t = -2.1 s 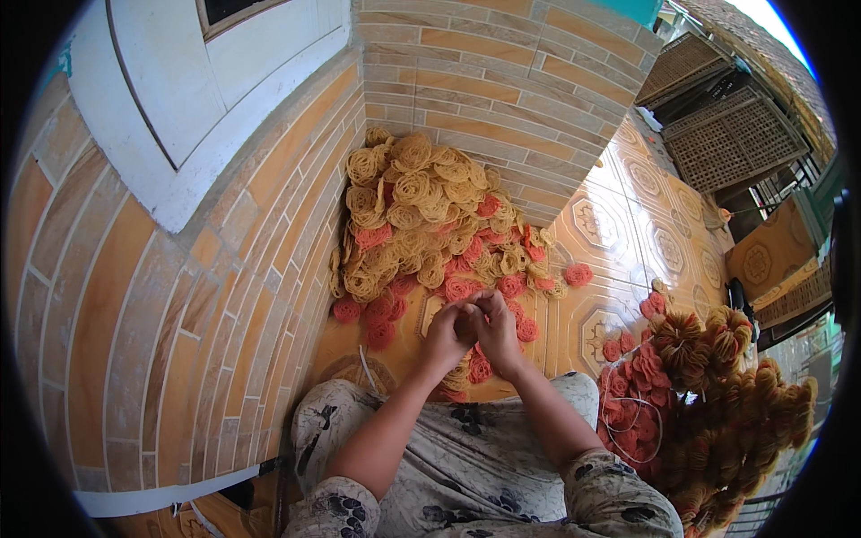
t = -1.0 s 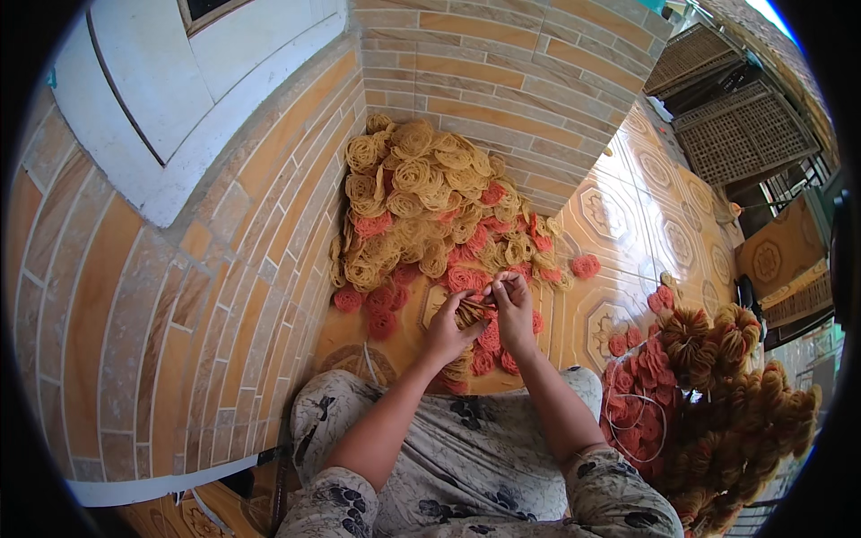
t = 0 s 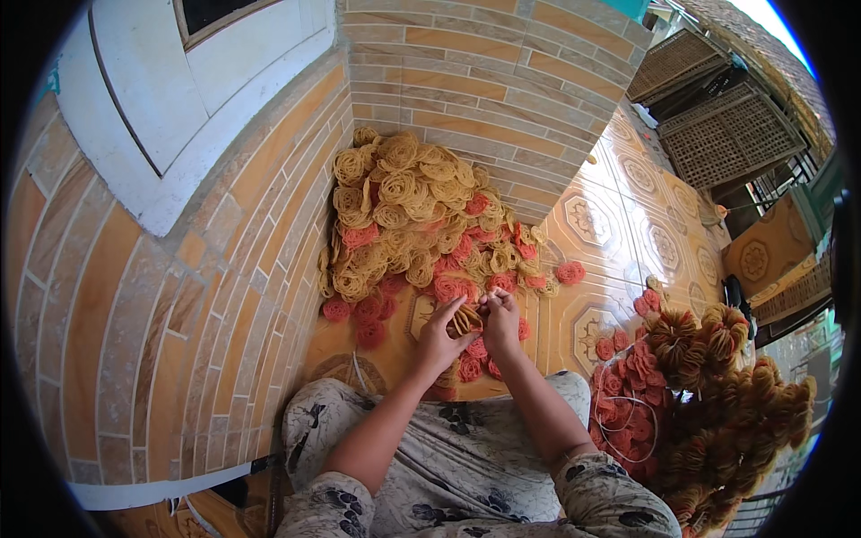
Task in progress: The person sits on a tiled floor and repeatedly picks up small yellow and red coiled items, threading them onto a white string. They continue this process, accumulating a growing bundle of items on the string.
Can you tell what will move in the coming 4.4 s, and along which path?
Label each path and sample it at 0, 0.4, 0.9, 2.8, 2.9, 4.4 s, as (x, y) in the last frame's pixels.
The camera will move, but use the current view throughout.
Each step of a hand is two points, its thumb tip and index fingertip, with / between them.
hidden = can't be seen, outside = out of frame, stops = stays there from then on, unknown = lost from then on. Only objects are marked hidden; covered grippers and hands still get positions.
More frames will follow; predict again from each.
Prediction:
red coiled cracker: hidden hidden hidden (464, 304) (462, 305) (448, 313)
left hand: (476, 329)/(462, 292) (467, 328)/(448, 295) (474, 331)/(456, 297) (454, 326)/(453, 326) (453, 325)/(452, 325) (443, 320)/(440, 318)
right hand: (489, 290)/(490, 287) (483, 292)/(486, 290) (487, 287)/(489, 286) (487, 298)/(487, 298) (488, 297)/(487, 297) (494, 292)/(501, 273)

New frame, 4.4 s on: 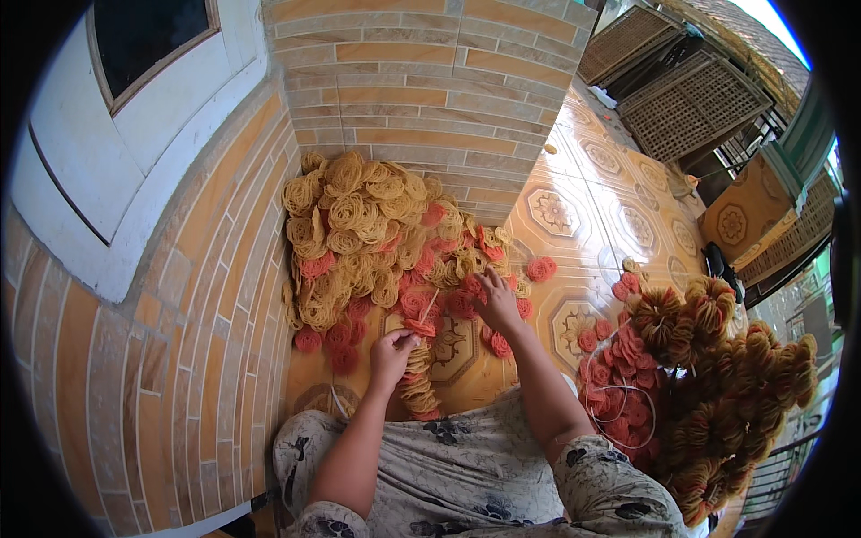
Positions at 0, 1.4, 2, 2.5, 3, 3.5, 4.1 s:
yellow coiled cracker: hidden (462, 291) (459, 302) (456, 305) (457, 302) (427, 321) (427, 322)
right hand: (463, 301)/(469, 281) (456, 294)/(455, 284) (466, 283)/(452, 286) (464, 281)/(453, 295) (462, 282)/(448, 292) (435, 308)/(434, 308) (470, 284)/(474, 283)

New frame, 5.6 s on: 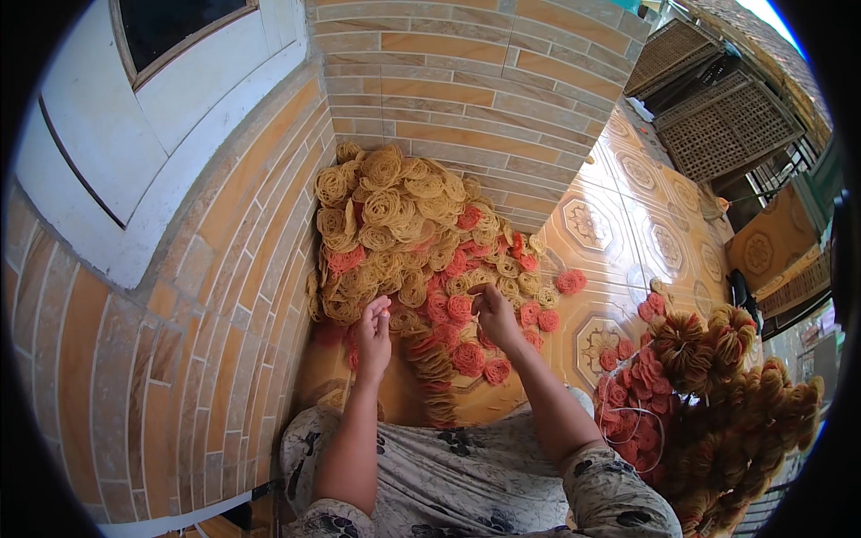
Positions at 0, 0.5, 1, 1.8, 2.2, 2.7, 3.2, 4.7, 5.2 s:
left hand: (386, 311)/(388, 300) (392, 337)/(401, 320) (408, 340)/(410, 337) (445, 330)/(440, 323) (446, 328)/(443, 323) (419, 313)/(425, 310) (416, 312)/(422, 312) (408, 311)/(412, 308) (438, 329)/(435, 326)
right hand: (477, 297)/(471, 294) (431, 342)/(422, 334) (441, 341)/(427, 339) (444, 321)/(452, 321) (453, 308)/(452, 311) (495, 277)/(482, 272) (472, 293)/(462, 284) (459, 302)/(451, 297) (461, 357)/(450, 334)

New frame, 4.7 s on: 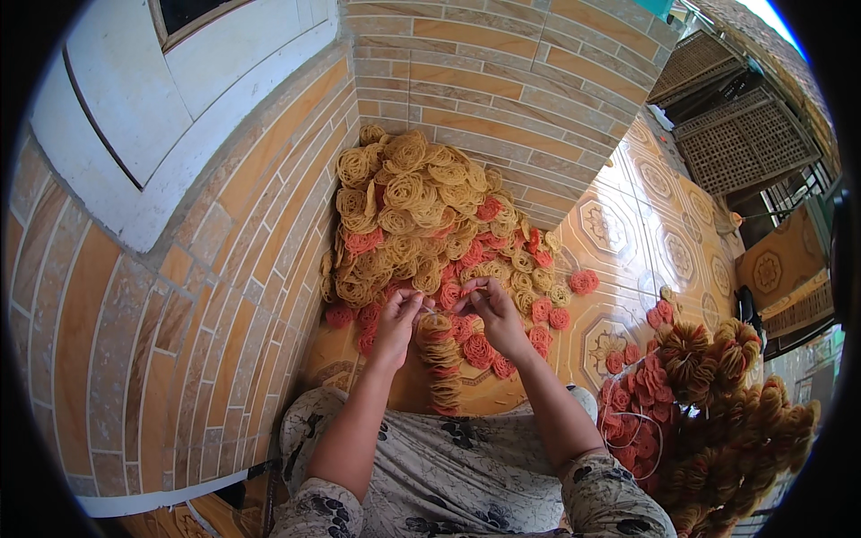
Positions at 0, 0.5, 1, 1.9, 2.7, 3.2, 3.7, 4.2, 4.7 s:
white string of threaded yellow and red coils: (441, 364) (446, 374) (448, 382) (440, 363) (439, 368) (443, 368) stops
yellow coiled cracker: hidden hidden hidden (418, 299) (408, 307) (412, 308) (445, 323) stops
yellow coiled cracker: hidden hidden hidden hidden (440, 279) (461, 276) (487, 281) (485, 284) (450, 313)
left hand: (421, 297)/(425, 295) (450, 318)/(447, 315) (461, 331)/(457, 331) (394, 306)/(388, 308) (404, 311)/(403, 313) (415, 312)/(419, 315) (443, 329)/(445, 333) (448, 329)/(448, 333) (446, 321)/(448, 324)
right hand: (474, 292)/(466, 287) (476, 345)/(467, 321) outside (437, 309)/(422, 299) (439, 294)/(434, 281) (465, 289)/(468, 283) (491, 291)/(487, 297) stops

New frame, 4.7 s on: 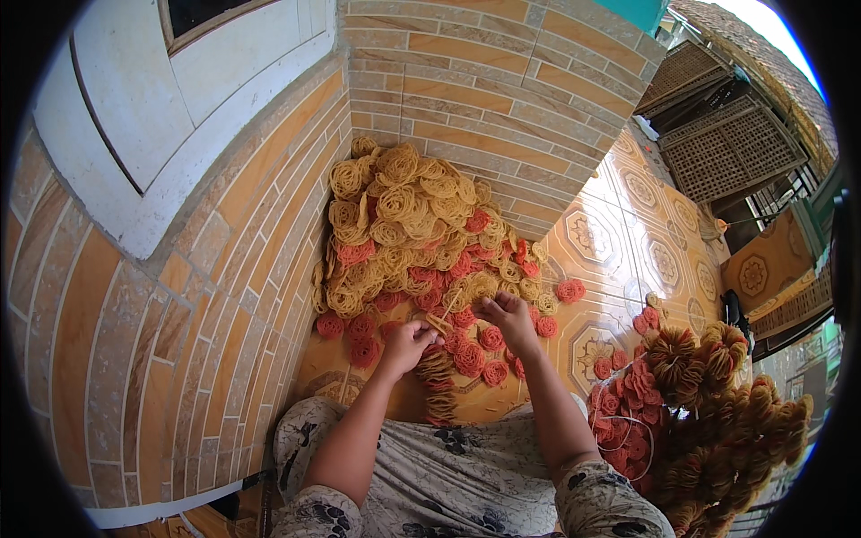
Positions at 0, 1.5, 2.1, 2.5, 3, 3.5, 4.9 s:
yellow coiled cracker: hidden (474, 286) (462, 292) (458, 292) (441, 321) (444, 320) hidden
left hand: (436, 331)/(438, 333) (430, 330)/(430, 331) (431, 333)/(432, 335) (433, 333)/(435, 335) (434, 332)/(435, 334) (435, 333)/(434, 335) (413, 318)/(417, 319)
right hand: (484, 298)/(479, 303) (469, 289)/(470, 286) (460, 298)/(471, 293) (465, 299)/(469, 289) (476, 294)/(470, 285) (490, 287)/(492, 281) (489, 309)/(494, 295)

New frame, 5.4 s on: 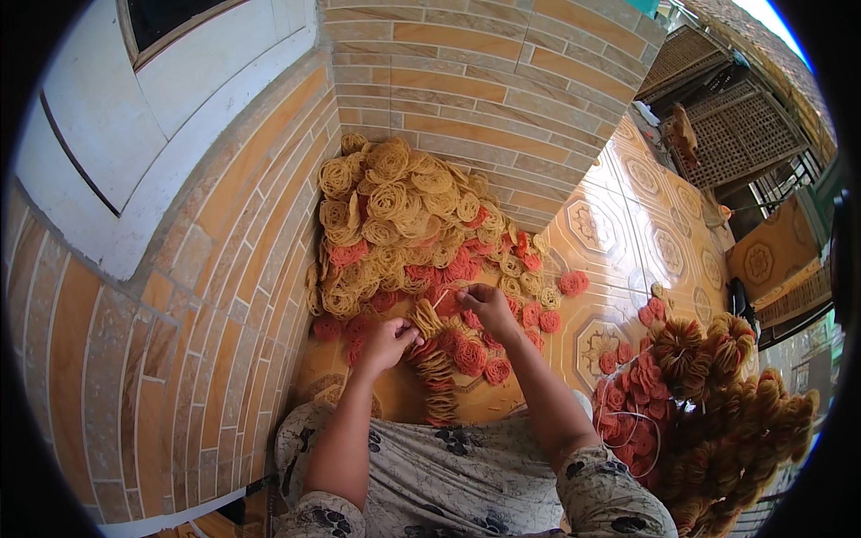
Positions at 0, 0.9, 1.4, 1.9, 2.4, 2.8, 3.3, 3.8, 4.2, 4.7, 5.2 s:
white string of threaded yellow and red coils: (436, 374) (435, 374) (436, 372) (436, 373) (436, 364) (436, 365) (438, 359) (435, 359) (433, 359) (434, 361) (434, 354)
left hand: (415, 330)/(416, 332) (407, 328)/(407, 332) (416, 329)/(417, 332) (402, 355)/(394, 350) (378, 441)/(367, 425) (414, 445)/(390, 437) (420, 441)/(412, 433) (400, 453)/(393, 451) (390, 417)/(382, 411) (387, 436)/(384, 434) (391, 436)/(388, 433)
right hand: (459, 294)/(460, 298) (460, 296)/(462, 288) (461, 288)/(463, 285) (492, 298)/(492, 295) (526, 287)/(521, 292) (517, 286)/(514, 291) (513, 290)/(511, 294) (510, 291)/(507, 296) (513, 287)/(509, 292) (507, 293)/(505, 298) (508, 295)/(507, 299)

